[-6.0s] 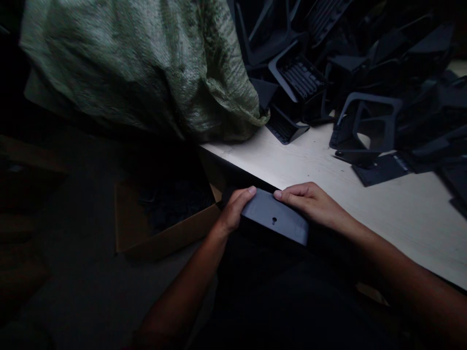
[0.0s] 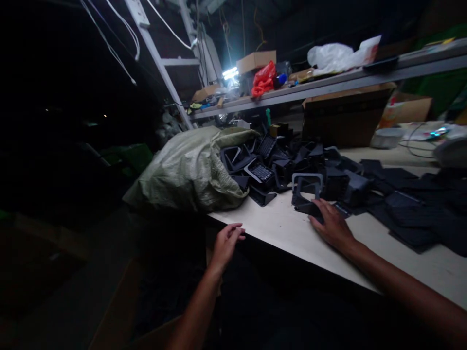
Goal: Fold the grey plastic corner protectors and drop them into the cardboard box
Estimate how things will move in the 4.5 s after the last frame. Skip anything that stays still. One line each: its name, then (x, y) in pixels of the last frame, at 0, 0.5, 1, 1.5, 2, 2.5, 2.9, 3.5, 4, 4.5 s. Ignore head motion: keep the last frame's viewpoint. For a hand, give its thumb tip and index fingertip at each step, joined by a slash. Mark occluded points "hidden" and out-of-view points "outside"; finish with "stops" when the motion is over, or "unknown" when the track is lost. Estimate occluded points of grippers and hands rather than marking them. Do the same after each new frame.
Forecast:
ribbed dark grey plastic bracket: (263, 195) (263, 198) (257, 186) (248, 171) (251, 252) (244, 258) (251, 255) (251, 256) (266, 239) (260, 231)
grey plastic plate with keyhole: (341, 209) (341, 209) (341, 209) (324, 214) (332, 209) (318, 217) (308, 211) (312, 215) (290, 214) (269, 230)
left hand: (240, 228)/(241, 225) (260, 199)/(262, 192) (255, 184)/(259, 182) (251, 173)/(246, 172) (250, 224)/(260, 220) (238, 230)/(255, 233) (243, 224)/(267, 239) (238, 226)/(258, 229) (248, 212)/(267, 214) (251, 209)/(272, 213)
right hand: (310, 215)/(310, 201) (310, 213)/(304, 205) (319, 205)/(315, 195) (328, 201)/(326, 194) (303, 212)/(299, 205) (310, 222)/(305, 207) (304, 217)/(307, 217) (311, 226)/(319, 209) (285, 226)/(286, 208) (267, 244)/(266, 223)

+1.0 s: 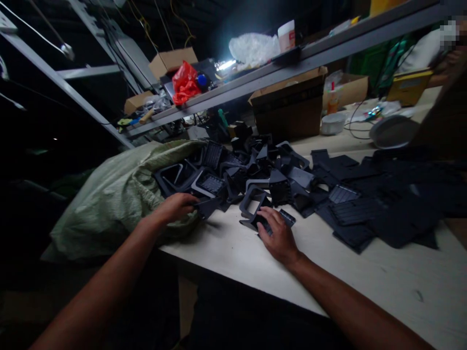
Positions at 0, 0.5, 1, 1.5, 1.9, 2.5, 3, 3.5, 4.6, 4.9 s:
ribbed dark grey plastic bracket: (207, 206) (183, 197) (195, 297) (180, 314) (194, 302) (205, 294) (218, 271) (209, 263) (202, 268) (196, 262)
grey plastic plate with keyhole: (285, 220) (271, 231) (281, 220) (269, 232) (255, 230) (264, 230) (227, 245) (209, 268) (202, 272) (195, 276)
left hand: (195, 210)/(201, 206) (173, 206)/(170, 205) (181, 270)/(197, 259) (161, 287)/(182, 285) (171, 273)/(201, 286) (179, 267)/(206, 263) (185, 250)/(210, 245) (184, 247)/(212, 245) (174, 252)/(205, 248) (165, 260)/(197, 250)
right hand: (262, 223)/(257, 212) (270, 217)/(267, 209) (252, 230)/(248, 222) (259, 243)/(254, 224) (246, 243)/(251, 240) (259, 248)/(267, 225) (213, 269)/(218, 242) (198, 295)/(200, 264) (188, 302)/(191, 267) (182, 298)/(190, 261)

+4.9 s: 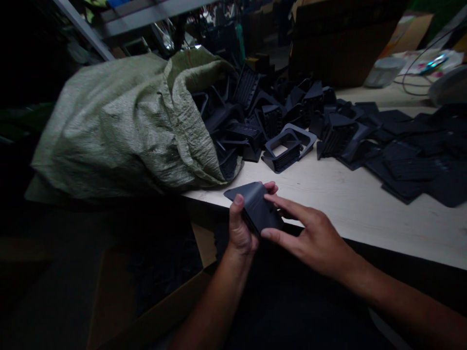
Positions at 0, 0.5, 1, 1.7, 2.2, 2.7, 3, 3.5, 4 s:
ribbed dark grey plastic bracket: (247, 202) (252, 207) (259, 216) (271, 224) (246, 195) (254, 208) (261, 210) (263, 212) (255, 215)
grey plastic plate with keyhole: (264, 212) (264, 222) (267, 223) (273, 225) (248, 192) (255, 217) (264, 216) (265, 215) (260, 222)
left hand: (238, 192)/(265, 186) (238, 182)/(249, 191) (249, 187)/(254, 197) (251, 195)/(255, 214) (234, 194)/(240, 198) (240, 187)/(259, 192) (255, 191)/(260, 193) (253, 193)/(259, 193) (246, 192)/(249, 193)
right hand: (265, 230)/(264, 196) (259, 220)/(257, 211) (260, 223)/(266, 222) (271, 201)/(281, 216) (284, 176)/(287, 184) (264, 233)/(266, 235) (267, 216)/(259, 214) (256, 234)/(257, 202) (273, 217)/(263, 217)

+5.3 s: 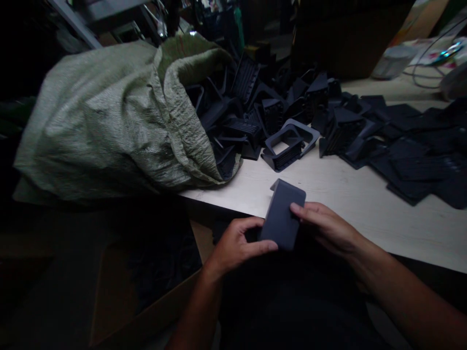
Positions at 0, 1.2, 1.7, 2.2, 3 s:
ribbed dark grey plastic bracket: (280, 218) (220, 256) hidden hidden hidden
grey plastic plate with keyhole: (283, 215) (222, 255) hidden hidden hidden
left hand: (272, 242)/(271, 227) (206, 237)/(218, 237) (177, 281)/(186, 275) (188, 264)/(194, 258) (219, 191)/(230, 194)
right hand: (289, 207)/(281, 219) (248, 253)/(247, 237) unknown

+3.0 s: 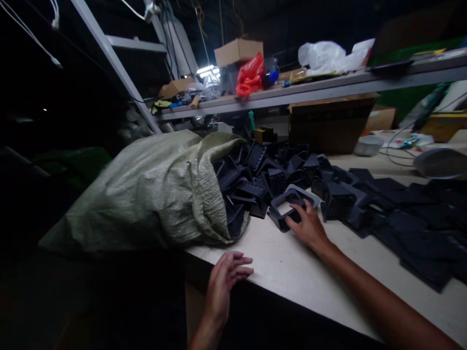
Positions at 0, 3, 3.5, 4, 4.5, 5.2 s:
ribbed dark grey plastic bracket: hidden (253, 278) (232, 292) (228, 281) (227, 267) (227, 266)
left hand: (231, 255)/(240, 258) (251, 254)/(273, 269) (199, 266)/(254, 256) (201, 256)/(229, 247) (212, 250)/(240, 241) (213, 247)/(240, 241)

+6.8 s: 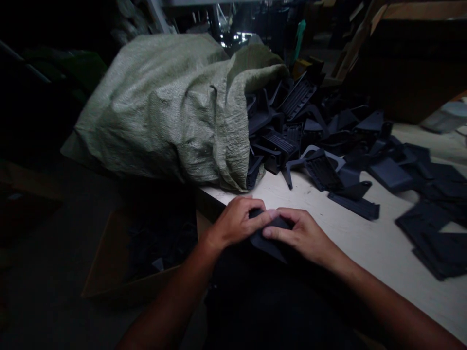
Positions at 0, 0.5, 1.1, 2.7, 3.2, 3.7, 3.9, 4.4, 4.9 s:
ribbed dark grey plastic bracket: (266, 229) (271, 234) (259, 197) (254, 204) (265, 210) (280, 218) (264, 200) (267, 222) (261, 228)
grey plastic plate with keyhole: (270, 239) (273, 235) (261, 195) (257, 206) (268, 211) (282, 217) (266, 199) (270, 227) (264, 232)
left hand: (274, 214)/(266, 222) (264, 198)/(253, 217) (246, 195)/(247, 199) (247, 192)/(252, 195) unknown
right hand: (262, 232)/(265, 231) (280, 212)/(283, 226) (296, 193)/(290, 202) unknown

